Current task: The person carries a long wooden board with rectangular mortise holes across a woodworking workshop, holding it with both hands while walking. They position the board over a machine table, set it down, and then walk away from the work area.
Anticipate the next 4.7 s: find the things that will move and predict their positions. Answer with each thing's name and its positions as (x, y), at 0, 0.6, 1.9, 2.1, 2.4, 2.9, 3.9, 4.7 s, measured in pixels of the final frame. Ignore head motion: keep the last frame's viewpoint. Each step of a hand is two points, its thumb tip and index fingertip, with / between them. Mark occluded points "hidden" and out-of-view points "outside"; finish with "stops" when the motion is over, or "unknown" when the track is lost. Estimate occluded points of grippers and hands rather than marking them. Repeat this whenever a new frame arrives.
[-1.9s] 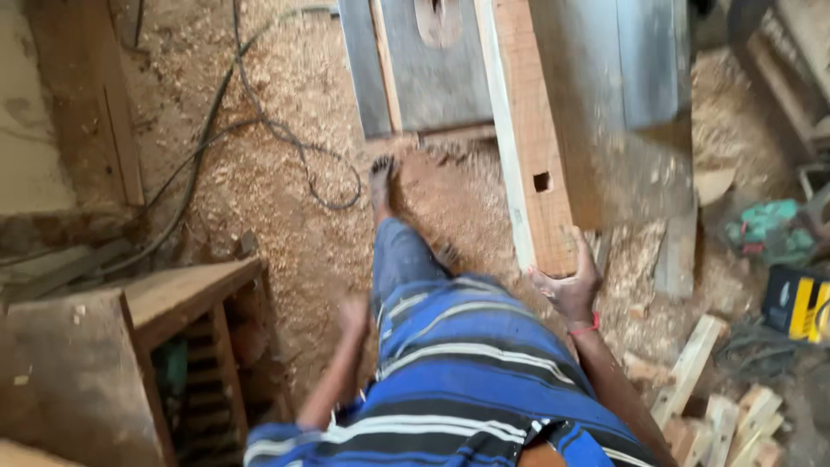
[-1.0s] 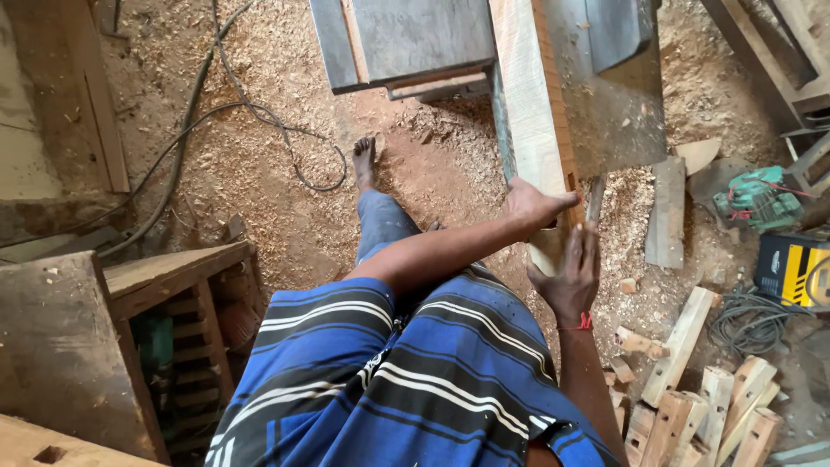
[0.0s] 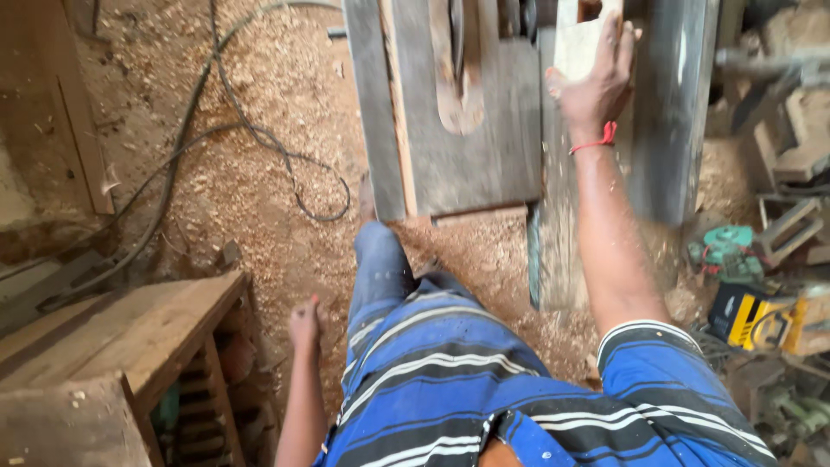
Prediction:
long wooden board with mortise holes: (581, 36) outside (443, 366) (403, 398) (456, 427) hidden hidden hidden
left hand: (315, 289)/(315, 300) (299, 291)/(300, 311) (450, 349)/(454, 338) (403, 353)/(411, 351) (401, 334)/(392, 315) (351, 344)/(342, 344) outside (109, 460)/outside
right hand: (555, 75)/(618, 10) outside outside/(469, 432) outside/(426, 438) outside/(446, 440) outside (388, 360)/(386, 337) (341, 391)/(334, 355)

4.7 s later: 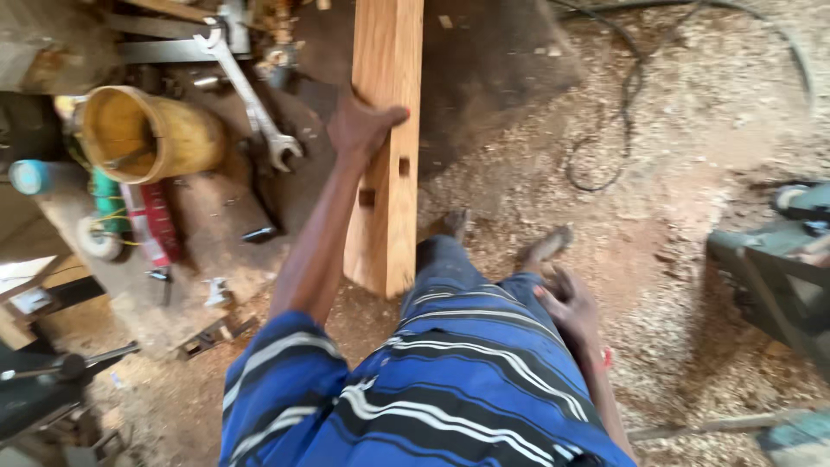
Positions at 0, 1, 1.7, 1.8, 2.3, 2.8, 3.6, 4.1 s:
long wooden board with mortise holes: (386, 110) outside outside outside outside outside outside outside
left hand: (407, 112)/(352, 79) outside outside outside outside outside outside outside
right hand: (538, 291)/(555, 266) (829, 311)/outside (810, 200)/outside (792, 190)/outside (816, 185)/outside outside outside outside

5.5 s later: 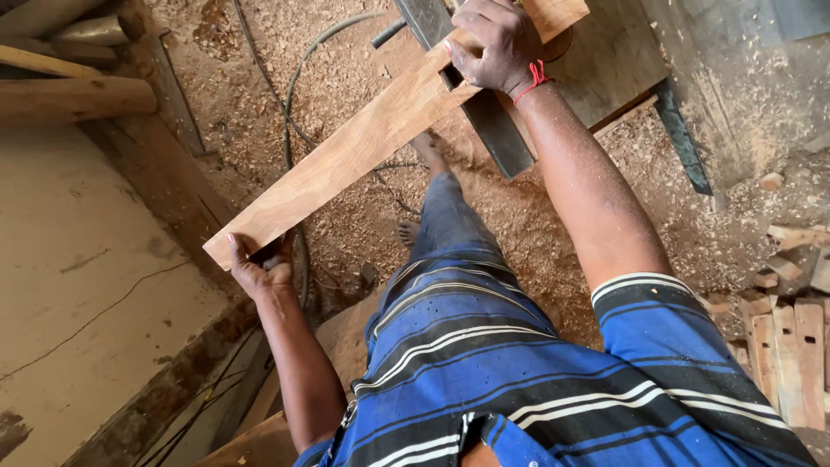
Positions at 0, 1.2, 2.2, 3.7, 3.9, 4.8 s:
long wooden board with mortise holes: (383, 130) (371, 112) (366, 101) (351, 87) (355, 89) (338, 71)
left hand: (226, 236)/(237, 236) (217, 228)/(233, 227) (209, 219)/(225, 217) (200, 209)/(214, 206) (196, 205)/(215, 203) (191, 196)/(206, 191)
right hand: (456, 44)/(459, 25) (448, 25)/(449, 3) (443, 1)/outside outside unknown

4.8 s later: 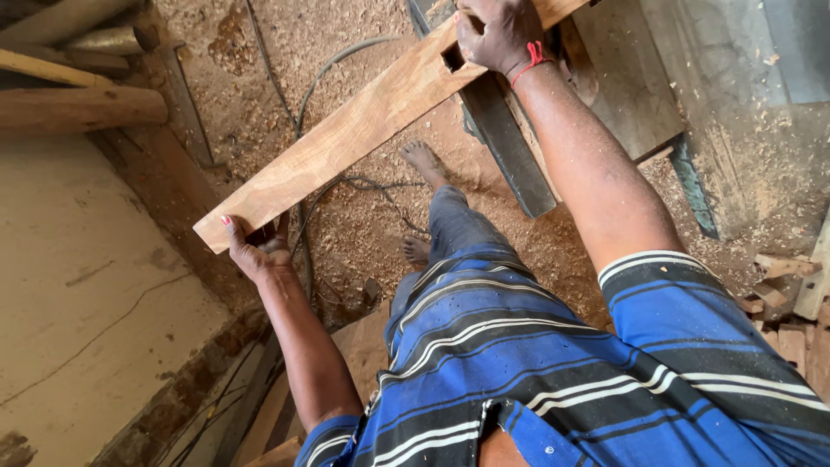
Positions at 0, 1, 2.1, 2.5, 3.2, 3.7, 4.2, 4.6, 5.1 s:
long wooden board with mortise holes: (376, 110) (427, 166) (455, 288) (452, 286) (440, 239) (414, 166) (396, 139) (393, 132) (382, 117)
left hand: (223, 221)/(236, 214) (271, 272)/(273, 251) (230, 400)/(246, 379) (219, 399)/(231, 388) (215, 355)/(228, 339) (224, 272)/(240, 267) (212, 240)/(228, 238) (207, 235)/(222, 231) (197, 227)/(211, 222)
right hand: (461, 17)/(465, 11) (531, 104)/(533, 93) (535, 221)/(547, 201) (532, 211)/(543, 194) (525, 165)/(537, 149) (495, 103)/(497, 86) (473, 73)/(476, 62) (470, 59)/(472, 52) (459, 39)/(459, 32)

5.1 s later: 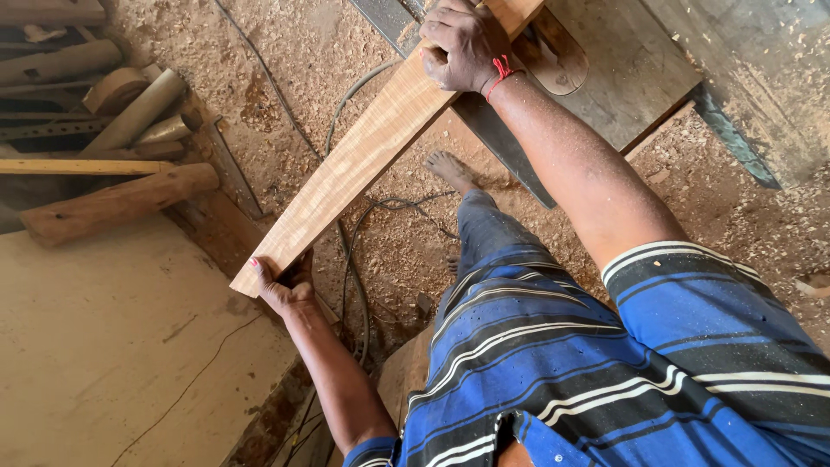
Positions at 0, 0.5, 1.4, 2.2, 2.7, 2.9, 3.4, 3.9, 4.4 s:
long wooden board with mortise holes: (383, 132) (368, 118) (436, 203) (474, 236) (462, 232) (462, 230) (435, 191) (395, 163) (385, 154)
left hand: (251, 262)/(262, 256) (241, 252)/(251, 245) (296, 337)/(302, 299) (293, 369)/(306, 357) (279, 367)/(290, 366) (275, 366)/(286, 362) (277, 328)/(283, 325) (261, 278)/(271, 263) (254, 269)/(263, 261)
right hand: (432, 45)/(430, 39) (416, 27)/(416, 27) (523, 155)/(527, 120) (503, 168)/(509, 152) (491, 151)/(497, 137) (487, 146)/(493, 132) (469, 118)/(472, 95) (449, 87)/(453, 79) (439, 77)/(443, 65)

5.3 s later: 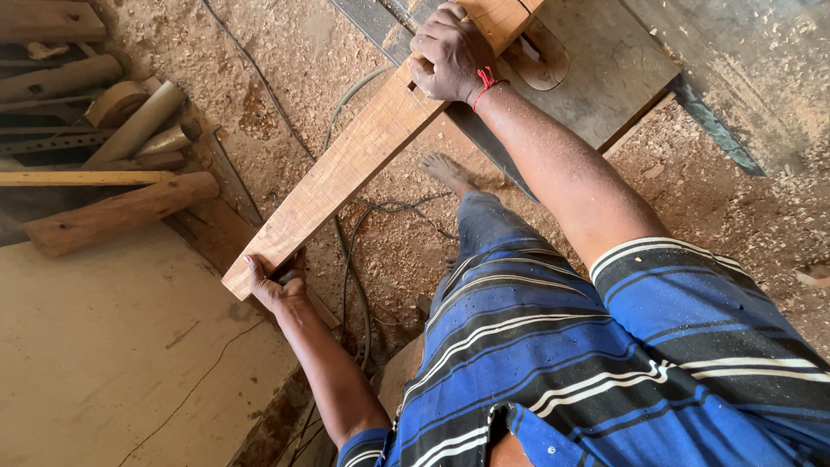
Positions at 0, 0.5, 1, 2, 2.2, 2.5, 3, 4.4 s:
long wooden board with mortise holes: (370, 140) (368, 134) (368, 131) (366, 127) (364, 124) (365, 119) (433, 179) (490, 237)
left hand: (244, 258)/(253, 250) (243, 255)/(252, 251) (240, 253)/(249, 246) (235, 250)/(246, 245) (235, 249)/(246, 245) (235, 247)/(243, 240) (283, 285)/(293, 272) (303, 350)/(311, 333)
right hand: (417, 61)/(422, 57) (418, 53)/(423, 53) (417, 46)/(422, 47) (409, 40)/(416, 41) (408, 37)/(417, 41) (409, 33)/(415, 35) (485, 125)/(487, 110) (639, 107)/(643, 140)

